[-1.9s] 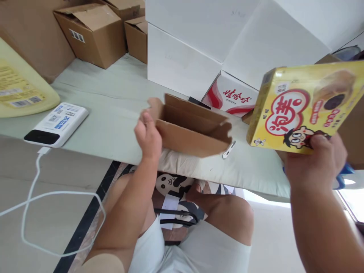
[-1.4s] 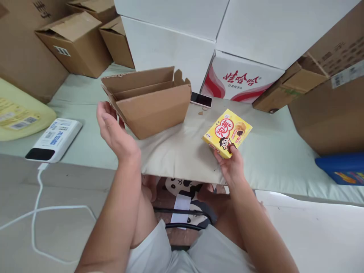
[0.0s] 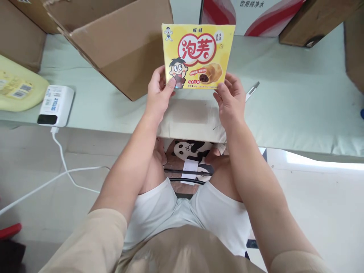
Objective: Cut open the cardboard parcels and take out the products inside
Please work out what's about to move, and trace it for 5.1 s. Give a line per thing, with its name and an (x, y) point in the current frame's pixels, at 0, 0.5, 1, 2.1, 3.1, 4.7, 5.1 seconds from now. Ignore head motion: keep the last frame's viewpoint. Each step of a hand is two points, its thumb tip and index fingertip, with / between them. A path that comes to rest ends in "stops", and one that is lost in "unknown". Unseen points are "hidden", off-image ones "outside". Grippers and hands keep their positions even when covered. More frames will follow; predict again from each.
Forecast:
brown cardboard parcel with torn flaps: (117, 46) (117, 46) (117, 46) (117, 46) (335, 50) outside outside
yellow cream puff snack box: (197, 57) (214, 83) hidden (280, 13) (280, 13) hidden hidden
left hand: (178, 75)/(172, 68) (184, 83)/(185, 86) (188, 102)/(183, 108) (187, 104)/(174, 108) (188, 106)/(174, 108) (191, 102)/(180, 105) (186, 103)/(173, 108)
right hand: (218, 83)/(220, 76) (233, 88)/(230, 88) unknown

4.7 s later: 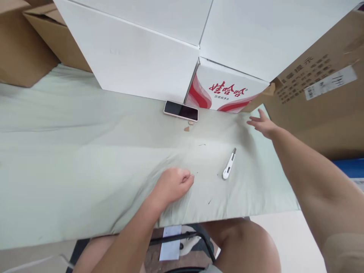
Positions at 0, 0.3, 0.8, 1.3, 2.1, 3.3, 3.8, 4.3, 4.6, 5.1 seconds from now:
brown cardboard parcel with shiny tape: (20, 49) (20, 49) (20, 49) (11, 47) hidden (196, 179) (208, 180) (222, 187) stops
white utility knife: (229, 164) (229, 164) (229, 164) hidden hidden (236, 158) (263, 165) (286, 253) (276, 258) (267, 247)
left hand: (190, 177)/(179, 185) (188, 184)/(175, 195) (154, 196)/(134, 212) (135, 193)/(113, 198) (63, 187)/(73, 196) (163, 207)/(156, 178) (186, 237)/(169, 178) (197, 231)/(191, 194) stops
right hand: (245, 123)/(252, 110) (230, 131)/(231, 117) (92, 124)/(87, 108) outside unknown

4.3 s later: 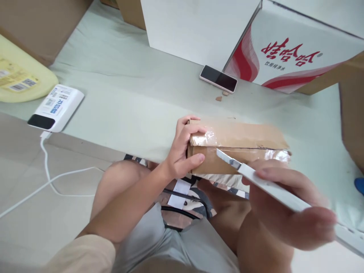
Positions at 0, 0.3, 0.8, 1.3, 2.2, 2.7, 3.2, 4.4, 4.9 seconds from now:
brown cardboard parcel with shiny tape: (239, 147) (236, 145) (239, 145) (240, 145) (240, 143) (252, 147) (237, 151) (266, 175) (224, 129)
white utility knife: (290, 199) (275, 203) (269, 199) (298, 206) hidden hidden hidden hidden (243, 161)
white Su-per Meal chocolate box: hidden hidden hidden hidden (236, 127) (243, 134) (235, 146) (300, 146) hidden
left hand: (206, 159)/(208, 134) (207, 159)/(204, 134) (206, 160)/(206, 134) (207, 158)/(205, 130) (201, 137)/(207, 132) (196, 136)/(209, 136) (171, 125)/(179, 122) (322, 191)/(279, 104) unknown
right hand: (339, 225)/(261, 177) (242, 191)/(233, 168) (225, 171)/(230, 167) (262, 172)/(258, 171) (263, 148)/(260, 140) (304, 166)/(269, 152) (275, 210)/(259, 171) (277, 198)/(311, 197) (232, 154)/(275, 137)

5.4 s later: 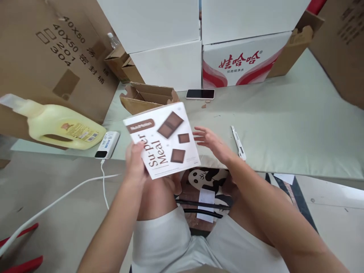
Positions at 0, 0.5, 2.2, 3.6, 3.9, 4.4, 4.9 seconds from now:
brown cardboard parcel with shiny tape: (149, 99) (149, 99) (149, 99) (295, 96) (301, 78) (301, 54) (282, 62)
white Su-per Meal chocolate box: (163, 140) (227, 99) (290, 72) (265, 62) (265, 62) hidden hidden
left hand: (143, 139)/(148, 137) (205, 111)/(210, 112) (214, 146)/(213, 142) (210, 156)/(210, 159) (214, 154)/(213, 158) (215, 155)/(212, 157) (210, 154)/(208, 157)
right hand: (200, 135)/(190, 129) (239, 112)/(240, 103) (277, 92)/(302, 71) (317, 111)/(333, 115) (316, 94)/(325, 97) (295, 64)/(301, 64) (248, 71)/(256, 60)

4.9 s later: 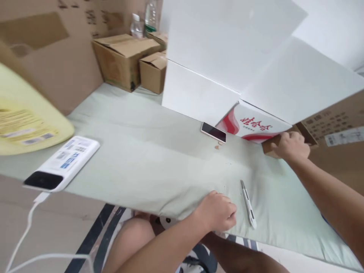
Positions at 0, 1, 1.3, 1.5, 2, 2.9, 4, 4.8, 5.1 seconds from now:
white utility knife: (249, 205) (249, 205) (249, 205) (249, 205) (249, 205) hidden (339, 236) (340, 238) (347, 237)
brown cardboard parcel with small tape strip: (152, 72) (149, 76) (146, 77) (134, 103) (220, 177) (248, 195) (277, 215) (272, 215) (272, 214)
left hand: (233, 216)/(228, 218) (195, 176)/(194, 179) (188, 167)/(185, 171) (135, 143)/(138, 141) (195, 154)/(189, 149) (240, 188)/(225, 166) (250, 214)/(247, 200) stops
right hand: (271, 141)/(276, 135) (141, 68)/(157, 74) (141, 88)/(150, 77) (149, 125)/(151, 109) (255, 192)/(252, 185) unknown

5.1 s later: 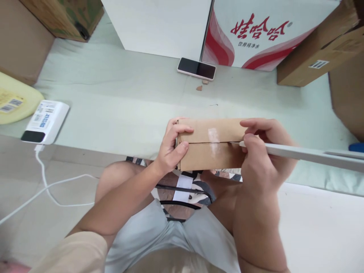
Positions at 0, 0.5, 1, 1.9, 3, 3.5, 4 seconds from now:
white utility knife: (304, 154) (342, 156) (271, 135) hidden (234, 131) stops
brown cardboard parcel with small tape strip: (216, 143) (229, 143) (195, 124) (194, 108) (214, 143) (211, 142) (264, 154)
pink product box with bottle picture: hidden (227, 135) (195, 118) (197, 129) (196, 138) (194, 135) (207, 143)
left hand: (187, 146)/(193, 133) (188, 143)/(185, 117) (146, 100)/(139, 100) (130, 124)/(154, 132) (185, 136)/(168, 139) (185, 134)/(173, 137) (204, 138)/(194, 132)
right hand: (248, 136)/(238, 128) outside/(316, 136) (257, 119)/(252, 121) (258, 163)/(222, 136) (229, 166)/(240, 163) (228, 164)/(239, 163) (230, 168)/(237, 166)

